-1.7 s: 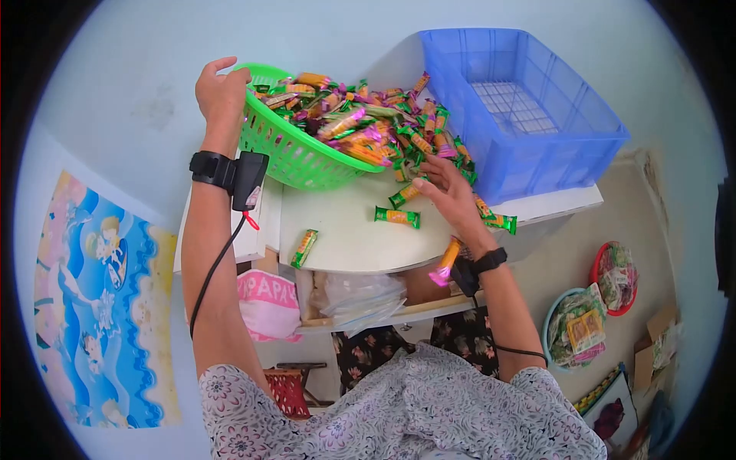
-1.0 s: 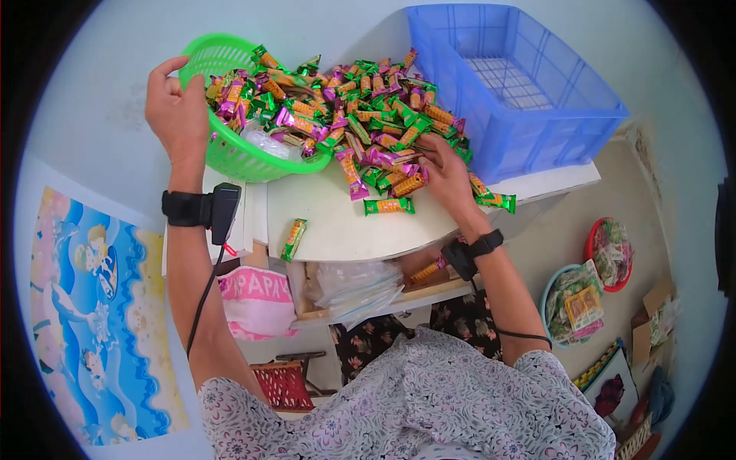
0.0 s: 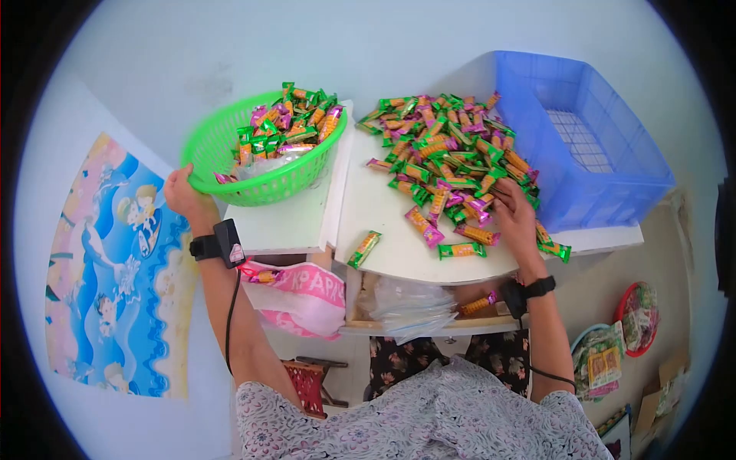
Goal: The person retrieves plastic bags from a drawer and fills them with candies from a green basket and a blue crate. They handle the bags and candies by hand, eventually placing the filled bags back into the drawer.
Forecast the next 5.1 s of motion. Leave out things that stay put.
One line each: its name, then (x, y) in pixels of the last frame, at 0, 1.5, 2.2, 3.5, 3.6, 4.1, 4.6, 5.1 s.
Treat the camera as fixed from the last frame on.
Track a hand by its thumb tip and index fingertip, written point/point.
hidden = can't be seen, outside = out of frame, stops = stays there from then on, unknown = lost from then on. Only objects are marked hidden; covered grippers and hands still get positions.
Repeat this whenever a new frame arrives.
green plastic basket: (267, 149) (256, 172) stops
bunch of crumpled clear plastic bags: (265, 168) (249, 169) (251, 173) (244, 184) (244, 185) (259, 176) (247, 158) (204, 149)
left hand: (191, 170)/(180, 168) (234, 183)/(237, 177) (240, 196)/(236, 197) (240, 190)/(244, 189) (241, 193)/(246, 193) (265, 199)/(266, 191) (230, 174)/(238, 157) (202, 162)/(206, 150)
right hand: (497, 202)/(499, 179) (496, 206)/(492, 192) (496, 207)/(492, 194) (495, 208)/(489, 199) unknown

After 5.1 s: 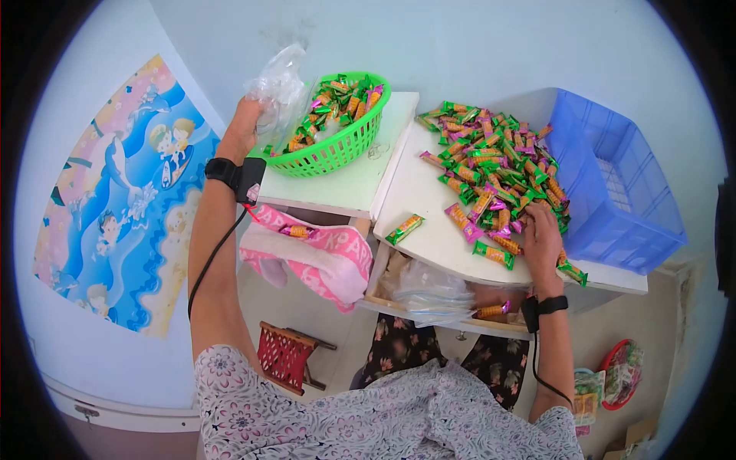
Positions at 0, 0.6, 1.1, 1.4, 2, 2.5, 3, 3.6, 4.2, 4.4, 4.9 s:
pile of wrapped candies: (495, 170) (495, 170) (495, 170) (495, 170) (495, 170) (498, 153) (507, 162) stops
bunch of crumpled clear plastic bags: (278, 90) (327, 127) (288, 68) (400, 148) (492, 252) (469, 169) (451, 131) (441, 165) (437, 173) stops
clear zip bag with white label: hidden hidden hidden hidden hidden hidden hidden (526, 208) (526, 208) (523, 207) (534, 275)
left hand: (272, 101)/(279, 92) (318, 142)/(319, 144) (260, 110)/(270, 85) (368, 186)/(378, 167) (485, 266)/(486, 248) (457, 180)/(453, 175) (438, 150)/(433, 136) (438, 199)/(439, 135) (454, 264)/(459, 241) (457, 272)/(455, 243) (483, 280)/(467, 229)
right hand: (532, 221)/(530, 209) (532, 220)/(531, 211) (530, 223)/(528, 211) (550, 259)/(558, 239) (517, 278)/(523, 246) (497, 203)/(486, 178) (504, 196)/(499, 170) (522, 252)/(523, 238) (498, 227)/(519, 218) (503, 234)/(512, 230) (507, 310)/(510, 300)

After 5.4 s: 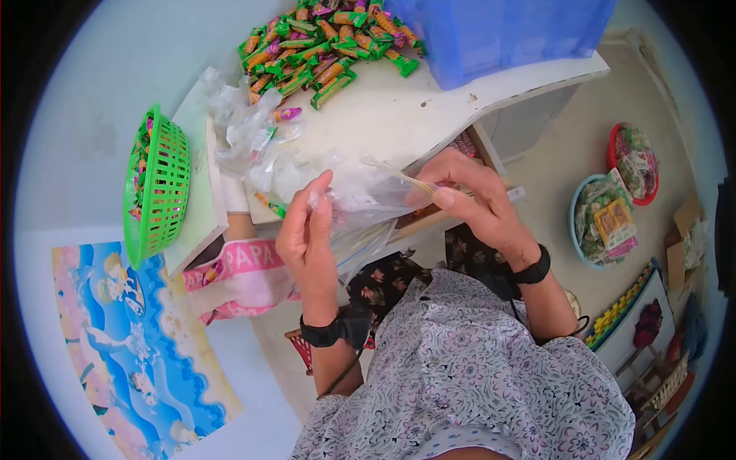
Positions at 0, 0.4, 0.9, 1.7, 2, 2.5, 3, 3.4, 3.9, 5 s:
bunch of crumpled clear plastic bags: (247, 129) (247, 129) (247, 129) (251, 131) (259, 104) (250, 113) stops
clear zip bag with white label: (368, 195) (391, 210) (365, 206) (363, 204) (379, 200) (352, 239) (290, 237) (297, 239) (292, 249) (323, 145)
left hand: (320, 200)/(321, 176) (334, 209)/(324, 183) (341, 207)/(331, 189) (312, 172)/(294, 150) (297, 109)/(280, 89) (347, 202)/(326, 148) (349, 231)/(326, 216) (327, 231)/(314, 210) (304, 199)/(303, 198) (278, 113)/(267, 89)
right hand: (425, 200)/(424, 196) (435, 150)/(423, 168) (424, 154)/(423, 169) (447, 145)/(441, 155) (454, 147)/(446, 159) (404, 149)/(386, 164) (387, 163)/(381, 166) (380, 193)/(379, 184) (370, 215)/(372, 189) (373, 116)/(379, 88)

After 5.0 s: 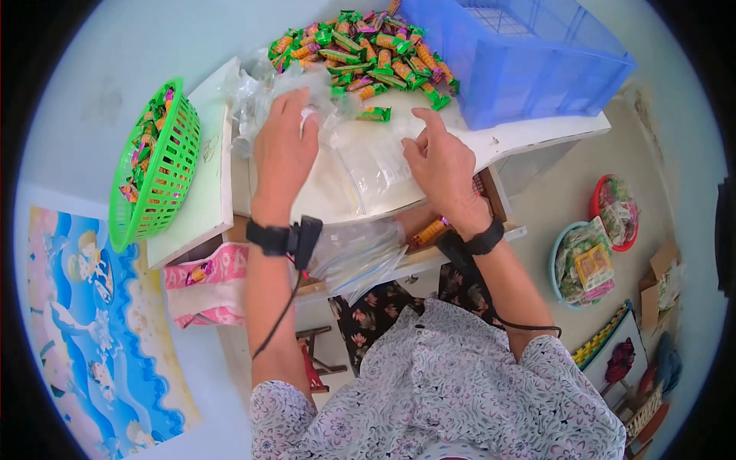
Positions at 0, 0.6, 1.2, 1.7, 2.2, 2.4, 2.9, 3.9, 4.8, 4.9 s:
clear zip bag with white label: (374, 159) (360, 154) (369, 170) (386, 169) stops
clear zip bag with white label: hidden hidden hidden hidden hidden (287, 134) (374, 216) (346, 212) (394, 234) (390, 235)
left hand: (314, 118)/(307, 91) (418, 194)/(405, 147) (359, 203)/(328, 164) (307, 186)/(297, 161) (314, 176)/(307, 165) (279, 164)/(277, 158) (321, 228)/(329, 202) (324, 220)/(331, 223) (334, 215)/(349, 213) (328, 215)/(345, 212)
right hand: (405, 142)/(416, 116) (376, 192)/(385, 141) (406, 189)/(419, 143) (420, 177)/(426, 138) (421, 179)/(424, 143) (424, 177)/(425, 142) (385, 219)/(381, 177) (451, 175)/(452, 176) (440, 185)/(434, 194) (451, 178)/(441, 189)

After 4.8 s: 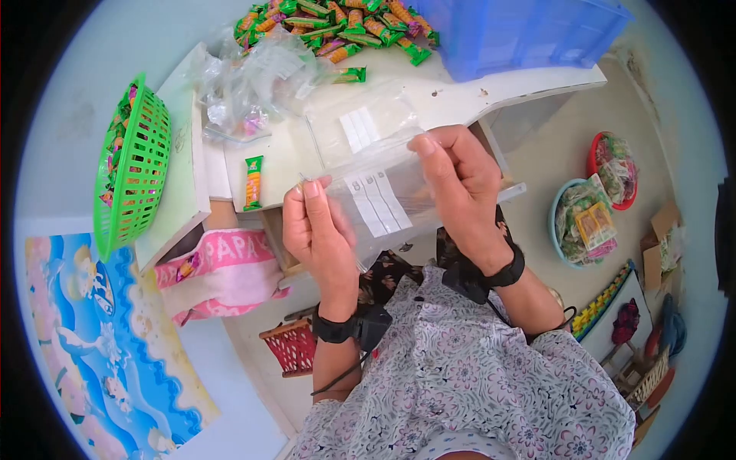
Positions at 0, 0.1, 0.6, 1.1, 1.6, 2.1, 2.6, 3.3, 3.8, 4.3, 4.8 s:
clear zip bag with white label: (377, 200) (373, 201) (363, 192) (353, 124) (348, 124) (347, 124) (344, 133) (340, 127) hidden hidden hidden
clear zip bag with white label: hidden hidden hidden hidden hidden hidden hidden (254, 38) (353, 149) (353, 175) (359, 154)
left hand: (310, 186)/(327, 182) (303, 187)/(322, 182) (295, 185)/(309, 176) (303, 108)/(280, 95) (397, 132)/(386, 93) (391, 147)/(370, 100) (325, 167)/(292, 132) (212, 39)/(205, 40) (313, 124)/(295, 117) (329, 200)/(317, 179) (296, 143)/(287, 124)
right hand: (424, 140)/(419, 151) (436, 131)/(426, 145) (415, 152)/(416, 137) (402, 109)/(413, 81) (402, 98)/(411, 60) (350, 148)/(358, 93) (352, 158)/(361, 106) (352, 150)/(363, 99) (382, 147)/(383, 84) (404, 134)/(407, 141) (413, 132)/(423, 145)

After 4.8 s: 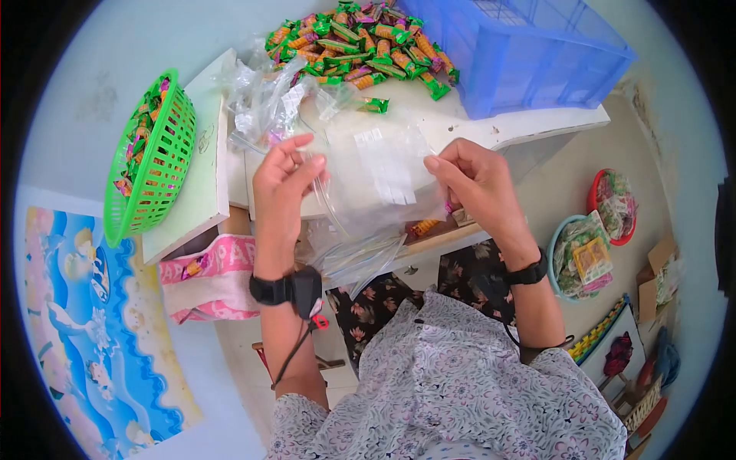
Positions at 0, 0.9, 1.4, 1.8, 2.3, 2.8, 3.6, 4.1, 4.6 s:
clear zip bag with white label: (379, 178) (367, 154) (371, 159) (366, 157) (379, 158) (379, 158) (379, 158) (379, 158) hidden
clear zip bag with white label: hidden hidden hidden hidden hidden hidden (334, 97) (266, 70) (379, 185)
left hand: (322, 161)/(314, 142) (399, 169)/(388, 123) (378, 180)/(344, 141) (364, 188)/(332, 148) (331, 160)/(313, 131) (340, 199)/(341, 179) (350, 113)/(335, 95) (232, 67)/(248, 55) (324, 161)/(346, 133)
right hand: (431, 163)/(439, 176) (365, 181)/(379, 123) (389, 178)/(402, 132) (392, 171)/(400, 127) (538, 95)/(489, 66) (529, 106)/(496, 78) (504, 112)/(462, 98) (498, 110)/(456, 100) (396, 190)/(395, 132)

